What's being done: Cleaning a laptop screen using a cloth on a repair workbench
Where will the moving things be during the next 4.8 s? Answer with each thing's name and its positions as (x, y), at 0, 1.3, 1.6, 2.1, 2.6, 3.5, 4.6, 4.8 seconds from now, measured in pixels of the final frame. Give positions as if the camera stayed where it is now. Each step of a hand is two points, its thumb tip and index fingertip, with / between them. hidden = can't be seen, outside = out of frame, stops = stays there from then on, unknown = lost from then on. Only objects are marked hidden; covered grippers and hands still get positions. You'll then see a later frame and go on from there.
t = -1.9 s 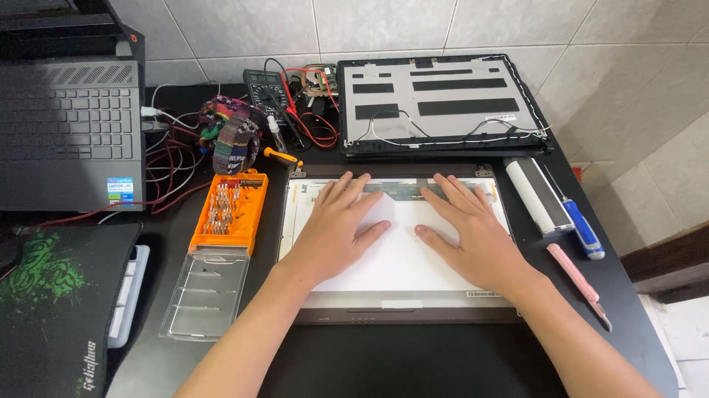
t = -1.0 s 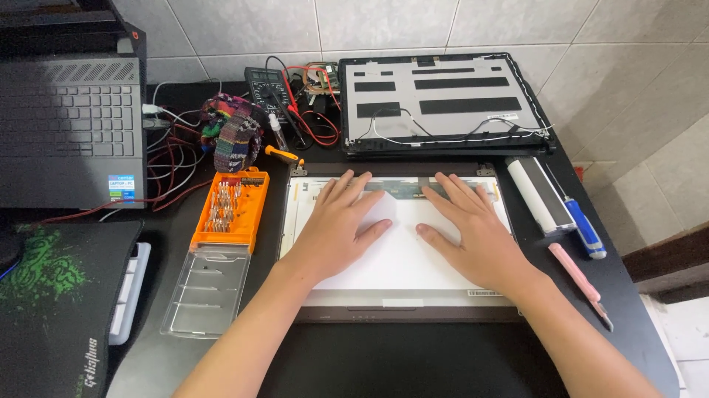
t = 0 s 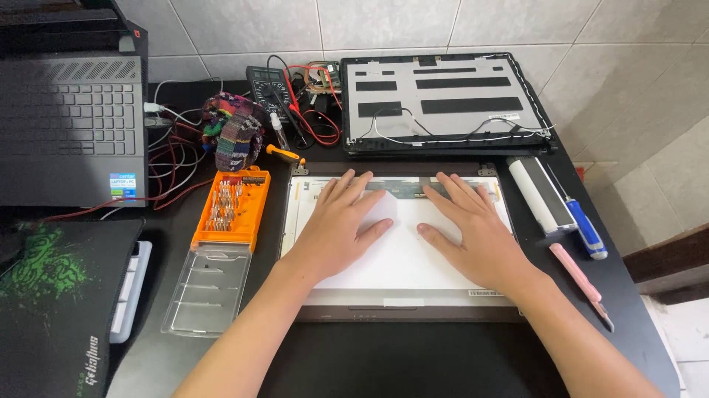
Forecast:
laptop LCD panel: (399, 238) (399, 238) (402, 239) (407, 239) (410, 243) (413, 249) (439, 253) (447, 249)
left hand: (390, 223)/(386, 194) (390, 221)/(380, 187) (392, 219)/(370, 180) (388, 213)/(369, 174) (388, 212)/(370, 179) (390, 205)/(372, 184) (446, 365)/(482, 253) (440, 285)/(469, 246)
right hand: (419, 230)/(422, 190) (426, 221)/(433, 187) (443, 209)/(459, 178) (446, 204)/(460, 173) (455, 194)/(461, 174) (479, 194)/(478, 178) (519, 154)/(505, 151) (558, 126)/(523, 135)

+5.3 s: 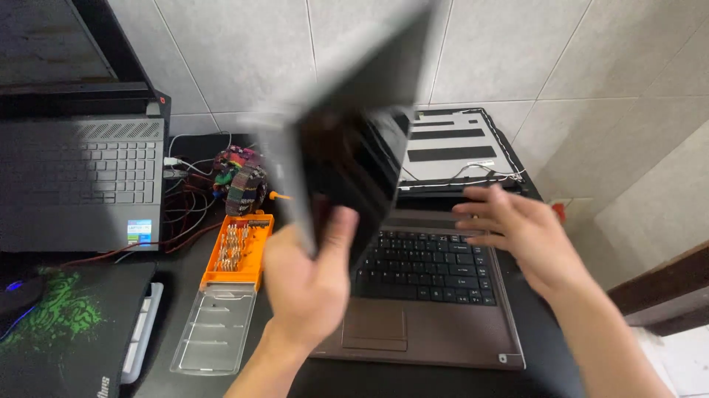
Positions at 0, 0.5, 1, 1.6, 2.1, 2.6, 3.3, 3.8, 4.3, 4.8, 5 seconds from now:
laptop LCD panel: (352, 149) (333, 247) (365, 261) (392, 276) (389, 283) (394, 279) (391, 285) stops
brown laptop base with keyboard: (399, 337) (399, 337) (399, 337) (399, 337) (399, 337) (402, 348) (405, 356) stops
small clear spray bottle: (281, 177) (281, 177) (281, 177) (281, 177) (281, 177) (281, 177) (281, 177) (281, 177) (280, 176) (349, 227) (349, 241)
left hand: (345, 213)/(349, 238) (302, 277)/(302, 292) (338, 297)/(332, 345) (367, 311)/(363, 338) (350, 331)/(390, 352) (323, 304)/(310, 275) (337, 323)/(316, 286) (292, 190)/(272, 171) (295, 175)/(279, 177) (349, 218)/(363, 209) (351, 237)/(365, 216)
right hand: (492, 187)/(464, 194) (459, 236)/(462, 227) (487, 242)/(484, 237) (487, 255)/(491, 241) (483, 254)/(487, 239) (483, 249)/(484, 233) (441, 270)/(444, 233) stops

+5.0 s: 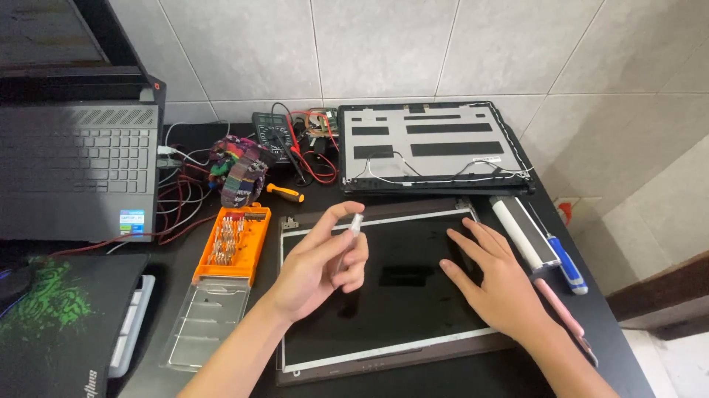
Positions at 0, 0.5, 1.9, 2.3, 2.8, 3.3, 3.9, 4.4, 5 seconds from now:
small clear spray bottle: (349, 240) (335, 233) (372, 273) (421, 243) (339, 226) (246, 268) (228, 336) (257, 325) (273, 303)
left hand: (352, 235)/(367, 214) (337, 227)/(346, 223) (378, 266)/(398, 252) (426, 238)/(446, 224) (341, 216)/(358, 203) (247, 254)/(256, 241) (229, 320)/(233, 301) (258, 310)/(256, 290) (277, 286)/(276, 269)
right hand: (447, 266)/(449, 232) (447, 266)/(450, 231) (520, 228)/(492, 223) (521, 227)/(492, 222) (519, 229)/(491, 224) (512, 230)/(489, 225) stops

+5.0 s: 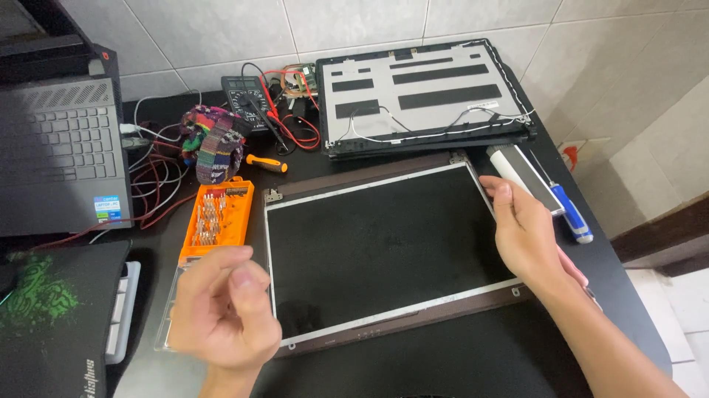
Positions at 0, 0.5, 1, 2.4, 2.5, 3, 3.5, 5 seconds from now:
small clear spray bottle: (234, 291) (257, 239) (304, 245) (225, 295) (227, 278) (273, 137) (297, 145) (299, 150)
left hand: (244, 270)/(244, 251) (266, 223)/(268, 204) (325, 229)/(328, 214) (240, 278)/(249, 265) (244, 259)/(252, 249) (271, 135)/(274, 110) (311, 150)/(299, 139) (211, 154)/(200, 129)

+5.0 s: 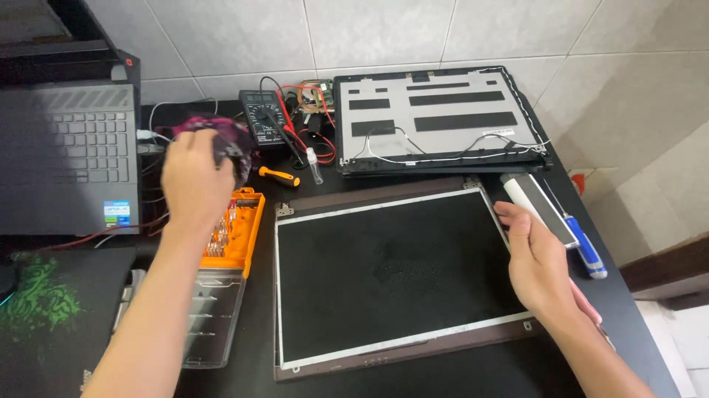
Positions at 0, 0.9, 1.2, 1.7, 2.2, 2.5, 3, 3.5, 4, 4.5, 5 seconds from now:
multicolored patterned cloth: (216, 149) (403, 310) (477, 254) (379, 257) (328, 300) (430, 269) (456, 214) (343, 213) (280, 266) (344, 291) (468, 262)
left hand: (224, 163)/(216, 138) (379, 369)/(390, 316) (304, 347)/(268, 291) (333, 360)/(267, 274) (327, 367)/(267, 273) (330, 358)/(281, 279) (331, 353)/(283, 279) (330, 356)/(238, 269) (332, 355)/(205, 286) (331, 357)/(232, 275) (330, 348)/(258, 269)
right hand: (525, 214)/(498, 204) (415, 339)/(413, 282) (479, 287)/(483, 242) (370, 304)/(364, 267) (320, 356)/(317, 314) (425, 311)/(420, 275) (437, 232)/(447, 205) (326, 250)/(333, 215) (279, 319)/(270, 275) (341, 336)/(337, 293) (460, 287)/(464, 251)

